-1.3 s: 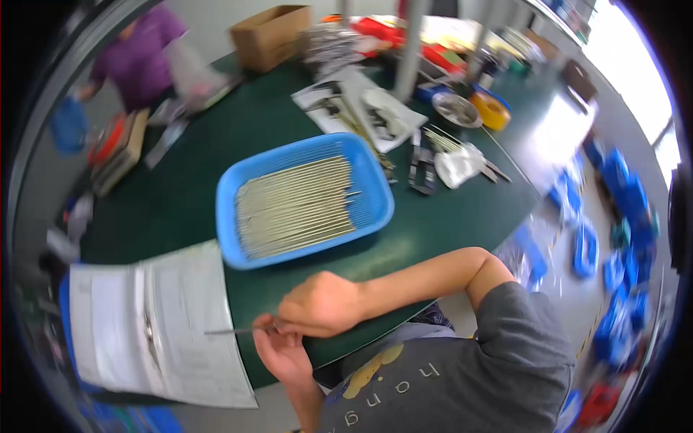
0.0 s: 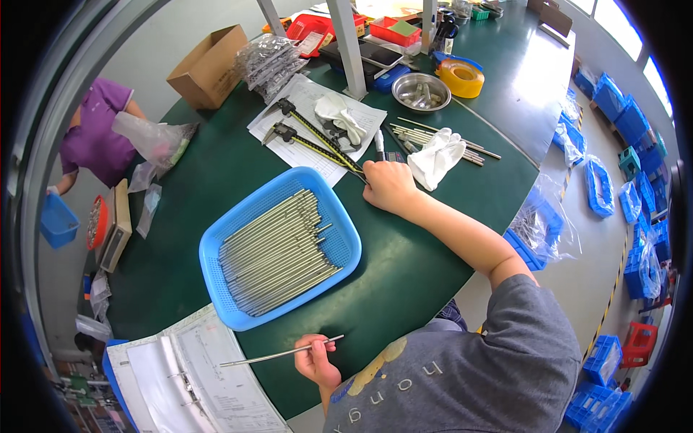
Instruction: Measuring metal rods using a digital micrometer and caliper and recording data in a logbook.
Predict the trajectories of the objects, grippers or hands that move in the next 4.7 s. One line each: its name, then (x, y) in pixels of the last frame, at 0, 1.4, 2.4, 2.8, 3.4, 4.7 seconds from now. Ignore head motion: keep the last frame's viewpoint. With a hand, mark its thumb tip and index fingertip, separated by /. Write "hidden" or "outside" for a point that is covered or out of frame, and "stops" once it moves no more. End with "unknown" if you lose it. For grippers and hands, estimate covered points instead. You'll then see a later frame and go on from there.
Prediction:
thin steel rod: (284, 353) (293, 347) (284, 328) (271, 347) (289, 349) (282, 352)
grey digital micrometer: (340, 134) (341, 127) (374, 199) (375, 237) (371, 266) (370, 268)
left hand: (314, 340)/(319, 338) (319, 336)/(321, 333) (332, 319)/(335, 318) (309, 328)/(311, 323) (342, 329)/(340, 325) (327, 330)/(326, 324)
right hand: (369, 187)/(376, 177) (348, 132)/(357, 122) (387, 173)/(349, 179) (377, 176)/(350, 233) (392, 197)/(360, 267) (383, 203)/(356, 266)

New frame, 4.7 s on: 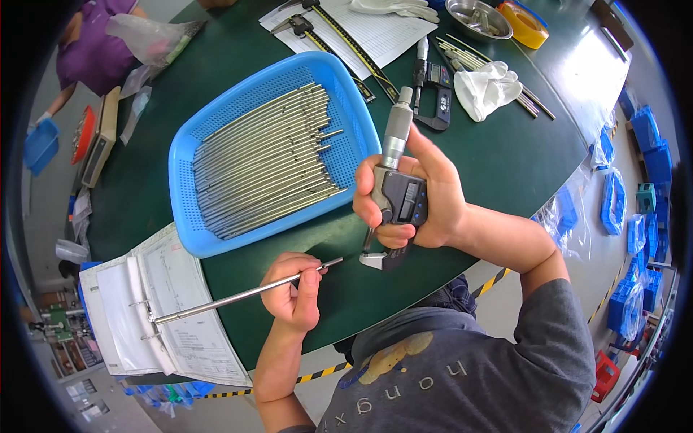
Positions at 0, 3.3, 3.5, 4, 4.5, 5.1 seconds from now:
grey digital micrometer: (395, 193) (388, 194) (388, 193) (377, 181) (379, 180) (388, 191)
right hand: (422, 112)/(371, 188) (415, 112)/(358, 192) (412, 116)/(356, 192) (403, 219)/(344, 156) (400, 224)/(346, 155) (418, 117)/(361, 182)

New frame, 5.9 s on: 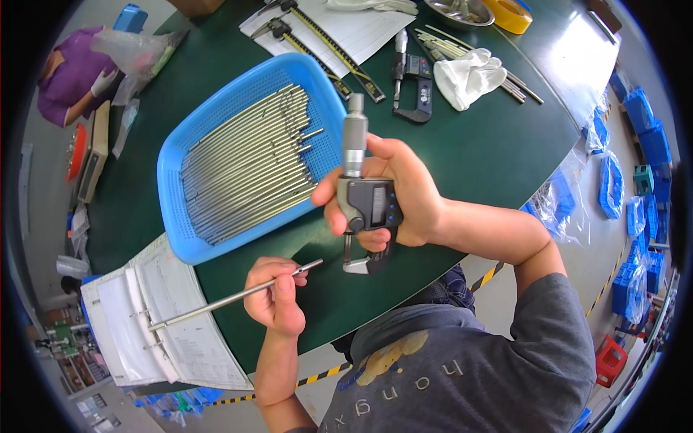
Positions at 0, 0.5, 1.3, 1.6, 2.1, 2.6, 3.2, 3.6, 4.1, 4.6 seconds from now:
thin steel rod: (237, 297) (246, 280) (235, 300) (237, 301) (255, 298) (254, 295) (256, 294) (257, 293) (264, 288) (273, 287)
grey digital micrometer: (363, 198) (391, 204) (345, 224) (342, 230) (360, 226) stops
left hand: (285, 276)/(288, 267) (306, 270)/(314, 260) (270, 294)/(280, 286) (270, 296)/(280, 287) (292, 295)/(303, 284) (296, 295)/(306, 284) (304, 292)/(314, 282) (300, 294)/(310, 284) (234, 290)/(259, 271) (233, 283)/(260, 281)
right hand: (372, 124)/(320, 205) (406, 128)/(364, 202) (342, 159)/(299, 237) (343, 159)/(299, 245) (367, 141)/(317, 241) (365, 141)/(318, 239) (367, 146)/(320, 243) (363, 147)/(319, 244) (355, 151)/(321, 246) (354, 152)/(318, 241)

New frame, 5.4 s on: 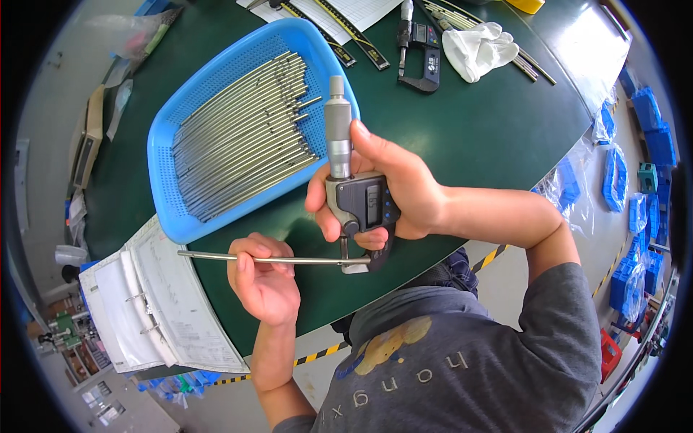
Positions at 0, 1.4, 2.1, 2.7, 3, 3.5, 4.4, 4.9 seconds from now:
thin steel rod: (274, 260) (307, 256) (317, 254) (335, 255) (338, 257) (357, 257) (360, 253) (369, 256)
left hand: (235, 254)/(263, 253) (243, 249)/(277, 251) (234, 245)/(266, 247) (253, 249)/(293, 246) (233, 245)/(266, 248) (252, 244)/(286, 250) (257, 245)/(291, 248) (259, 244)/(289, 246)
right hand: (359, 111)/(315, 212) (356, 121)/(315, 206) (357, 115)/(315, 208) (355, 115)/(321, 205) (353, 120)/(319, 210) (359, 117)/(319, 203) stops

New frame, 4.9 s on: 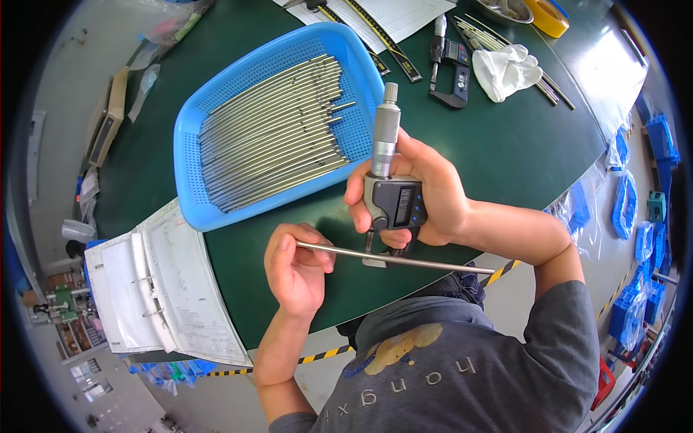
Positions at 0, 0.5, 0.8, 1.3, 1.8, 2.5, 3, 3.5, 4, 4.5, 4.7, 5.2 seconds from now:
thin steel rod: (388, 259) (399, 259) (398, 257) (397, 255) (391, 249) (292, 275) (292, 277) (293, 278) (296, 278) (302, 277) (307, 273) (301, 133)
grey digital micrometer: (390, 195) (390, 193) (388, 194) (385, 193) (397, 190) (394, 198) (384, 212) (382, 216) (377, 215) (372, 220) (371, 215) (563, 70)
left hand: (281, 238)/(311, 243) (296, 237)/(328, 241) unknown
right hand: (399, 124)/(353, 201) (398, 119)/(352, 199) (400, 117)/(352, 200) (394, 117)/(353, 198) (414, 115)/(363, 191) (394, 122)/(356, 202) (382, 138)/(351, 226) (372, 148)/(350, 234) (373, 143)/(341, 235) (363, 157)/(341, 238) (374, 141)/(339, 227) (564, 55)/(551, 50)

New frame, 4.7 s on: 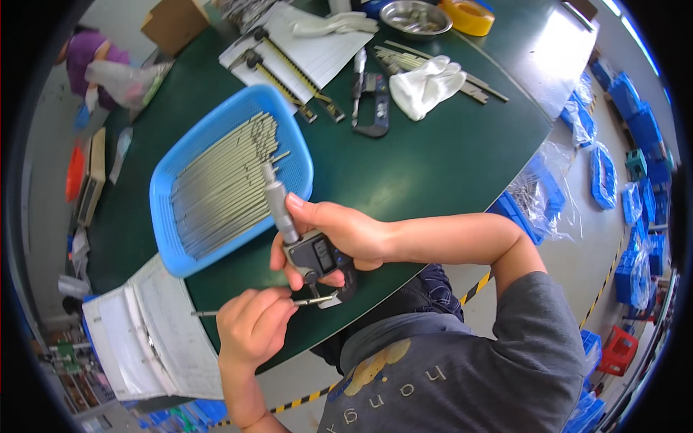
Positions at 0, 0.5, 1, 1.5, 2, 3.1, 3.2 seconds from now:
thin steel rod: (265, 307) (244, 188) hidden hidden hidden hidden hidden
grey digital micrometer: (305, 250) (483, 64) (493, 61) (490, 58) (479, 46) (463, 37) (463, 37)
blue plastic basket of rods: (228, 181) (228, 181) (233, 182) (193, 150) (176, 139) (182, 147) (182, 147)
white printed record sheet: (300, 56) (300, 56) (300, 56) (300, 56) (300, 56) (292, 49) (289, 47)
left hand: (287, 303)/(284, 299) (266, 188)/(259, 181) (267, 236)/(252, 238) (222, 175)/(205, 185) (213, 137)/(202, 128) (297, 72)/(278, 59) (295, 72)/(275, 60)
right hand: (291, 187)/(282, 264) (481, 48)/(469, 48) (482, 47)/(490, 58) (486, 43)/(495, 53) (484, 35)/(488, 41) (295, 16)/(305, 10) (295, 10)/(303, 5)

